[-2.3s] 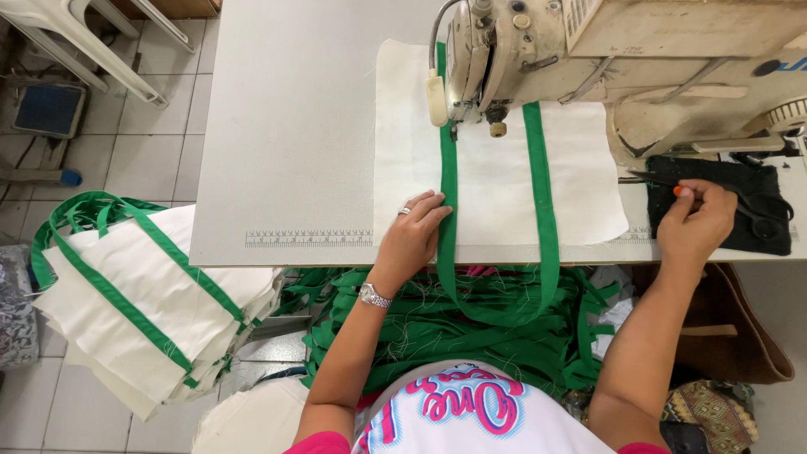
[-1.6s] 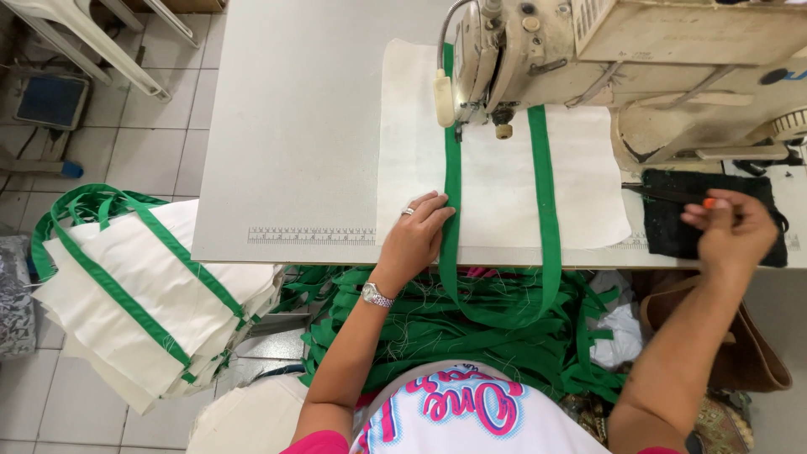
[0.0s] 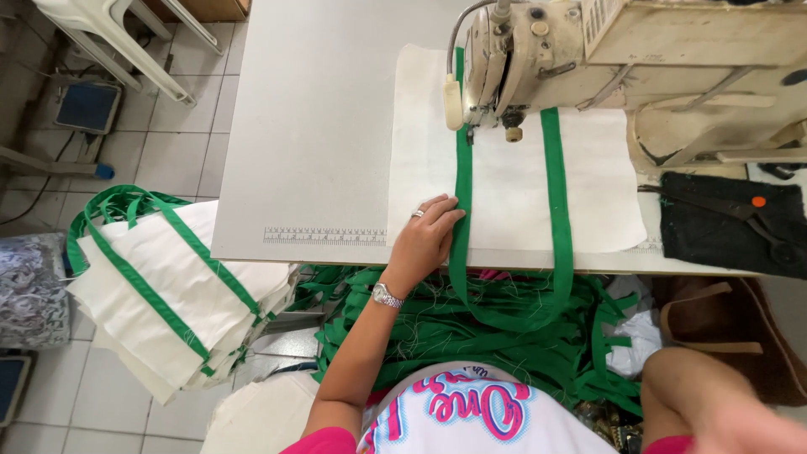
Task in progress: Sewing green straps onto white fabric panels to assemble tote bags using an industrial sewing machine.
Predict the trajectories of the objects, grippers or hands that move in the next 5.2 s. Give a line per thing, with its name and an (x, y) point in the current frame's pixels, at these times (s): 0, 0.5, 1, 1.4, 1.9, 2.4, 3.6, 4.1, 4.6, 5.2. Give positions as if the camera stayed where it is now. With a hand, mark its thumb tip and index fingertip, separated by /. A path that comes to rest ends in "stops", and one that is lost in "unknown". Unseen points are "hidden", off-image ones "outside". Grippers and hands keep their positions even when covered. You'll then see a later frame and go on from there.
white fabric panel with green handle: (512, 154) (516, 166) (511, 170) (511, 205) (508, 211) (510, 211) (508, 163) (504, 148) (510, 145) (389, 159)
left hand: (451, 224)/(464, 214) (451, 227)/(466, 215) (446, 227)/(463, 214) (460, 262)/(475, 232) (452, 232)/(457, 225) (459, 250)/(466, 238) (465, 182)/(466, 157) unknown

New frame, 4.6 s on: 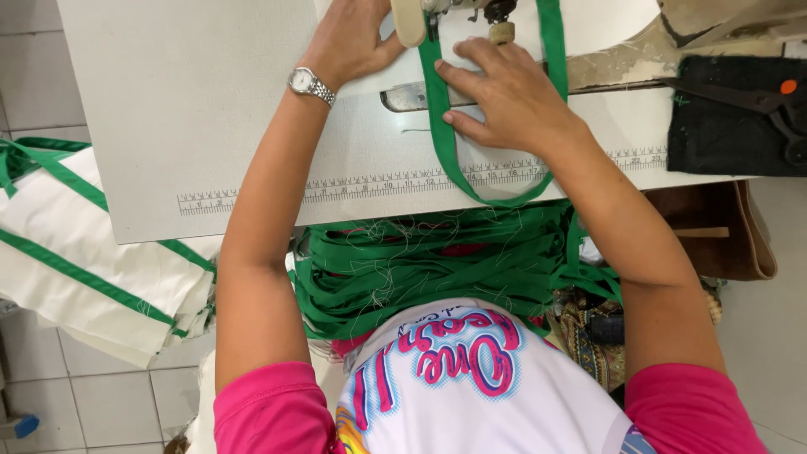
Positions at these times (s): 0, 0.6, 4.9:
white fabric panel with green handle: (485, 23) (317, 60) outside
left hand: (410, 22)/(403, 13) (414, 69)/(400, 56) (410, 49)/(417, 12)
right hand: (448, 116)/(439, 62) (512, 58)/(475, 24) unknown

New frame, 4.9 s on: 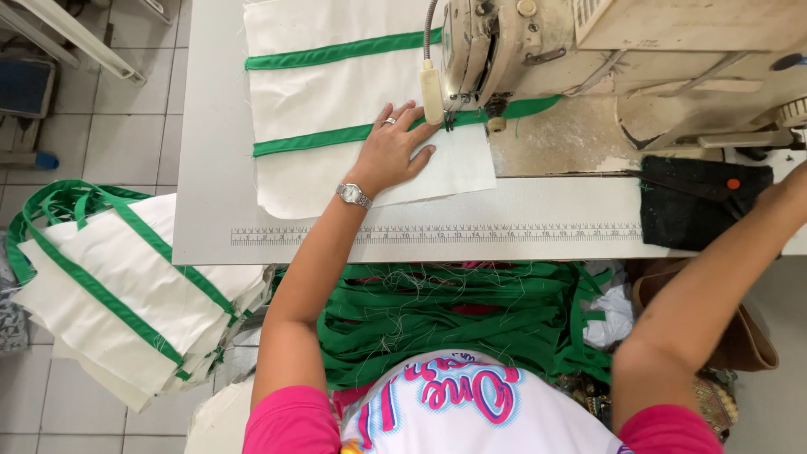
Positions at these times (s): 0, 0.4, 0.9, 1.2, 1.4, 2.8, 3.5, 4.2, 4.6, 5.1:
white fabric panel with green handle: (359, 101) (363, 105) (366, 155) (400, 207) (401, 209) (400, 209) (399, 210) (399, 212) (398, 211) (396, 198)
left hand: (433, 149)/(440, 125) (435, 150)/(438, 123) (396, 206)/(380, 175) (432, 251)/(429, 231) (440, 246)/(440, 223) (441, 252)/(447, 224) (440, 250)/(446, 215) (503, 341)/(533, 318) (461, 260)/(467, 231) (440, 259)/(451, 231)

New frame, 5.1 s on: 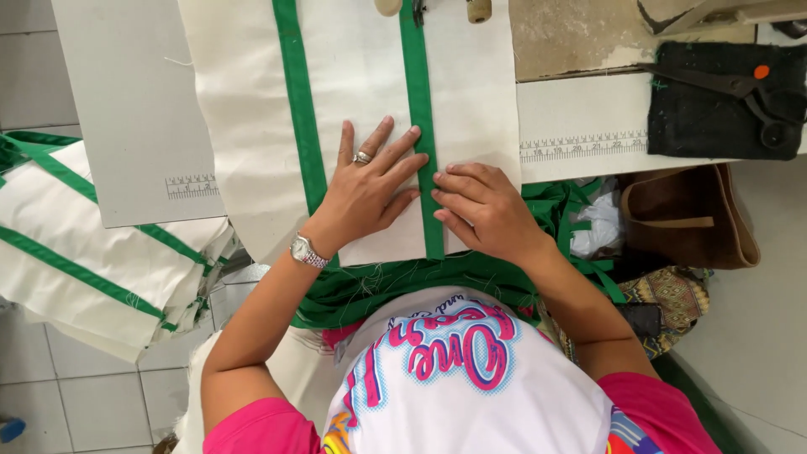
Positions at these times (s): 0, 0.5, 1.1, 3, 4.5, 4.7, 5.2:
white fabric panel with green handle: (359, 120) (356, 98) (354, 64) outside outside stops
plain white fabric panel: (296, 378) (296, 378) (296, 378) (296, 378) (246, 392) (257, 385) (331, 277)
left hand: (421, 189)/(431, 155) (415, 149)/(421, 120) (409, 69)/(413, 37) outside (281, 370)/(276, 374) (220, 399)/(226, 401) (411, 327)/(398, 330)
right hand: (433, 212)/(432, 196) (427, 182)/(432, 154) (426, 115)/(426, 80) (475, 39)/(469, 39) (465, 55)/(461, 57) (462, 55)/(458, 53) (448, 239)/(387, 209)

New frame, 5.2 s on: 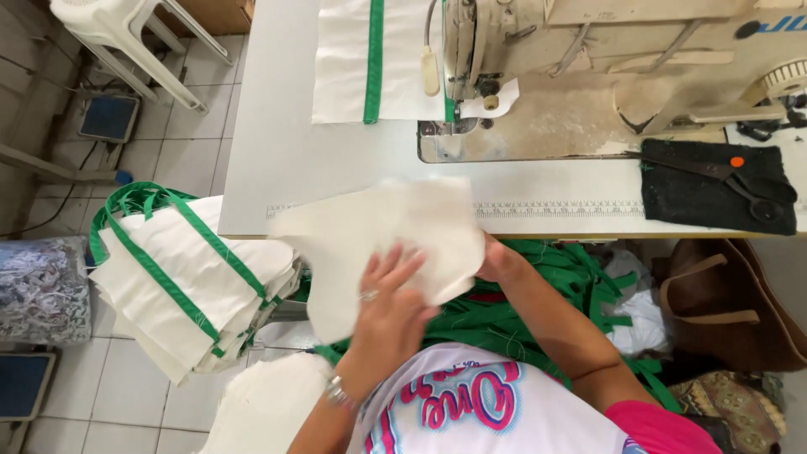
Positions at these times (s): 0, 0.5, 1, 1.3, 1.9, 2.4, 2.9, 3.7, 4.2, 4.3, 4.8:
plain white fabric panel: (378, 250) (473, 303) (449, 203) (456, 339) (424, 203) (417, 194) (412, 199) stops
green fabric strap: hidden hidden hidden hidden hidden hidden hidden hidden (447, 349) (446, 350) (455, 226)
left hand: (432, 305)/(422, 309) (418, 268)/(417, 239) (275, 171)/(273, 177) (121, 376)/(179, 359) (383, 166)/(380, 136) (396, 154)/(395, 134) (486, 286)/(482, 258) (455, 345)/(450, 333) (442, 360)/(435, 339) (443, 358)/(438, 349) (368, 248)/(360, 259)
right hand: (466, 238)/(424, 221) (575, 294)/(553, 252) (662, 173)/(659, 147) (691, 355)/(653, 308) (501, 185)/(505, 160) (508, 169)/(510, 152) (478, 327)/(479, 317) (463, 349)/(466, 335) (448, 364)/(453, 343) (446, 365)/(451, 350) (549, 209)/(542, 211)

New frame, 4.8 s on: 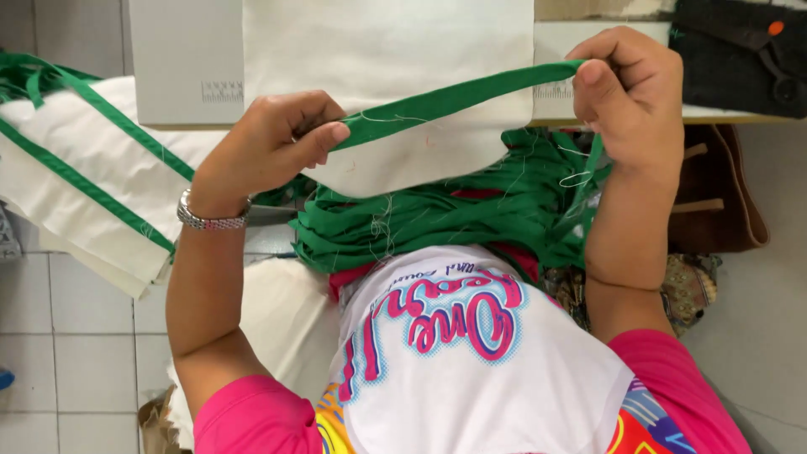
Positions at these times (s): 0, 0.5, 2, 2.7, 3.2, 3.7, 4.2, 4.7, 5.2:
green fabric strap: (460, 96) (463, 160) (357, 114) (369, 121) (395, 129) (430, 98) (433, 114) (431, 108) (436, 104)
left hand: (344, 129)/(332, 145) (423, 192)/(407, 94) (251, 16)/(279, 19) unknown
right hand: (592, 67)/(571, 76) (520, 145)/(507, 140) (459, 191)/(440, 190) (455, 181)/(439, 181) (441, 105)/(416, 90) (450, 33)/(442, 17) (451, 78)/(441, 69) (453, 67)/(441, 58) (458, 66)/(450, 47)

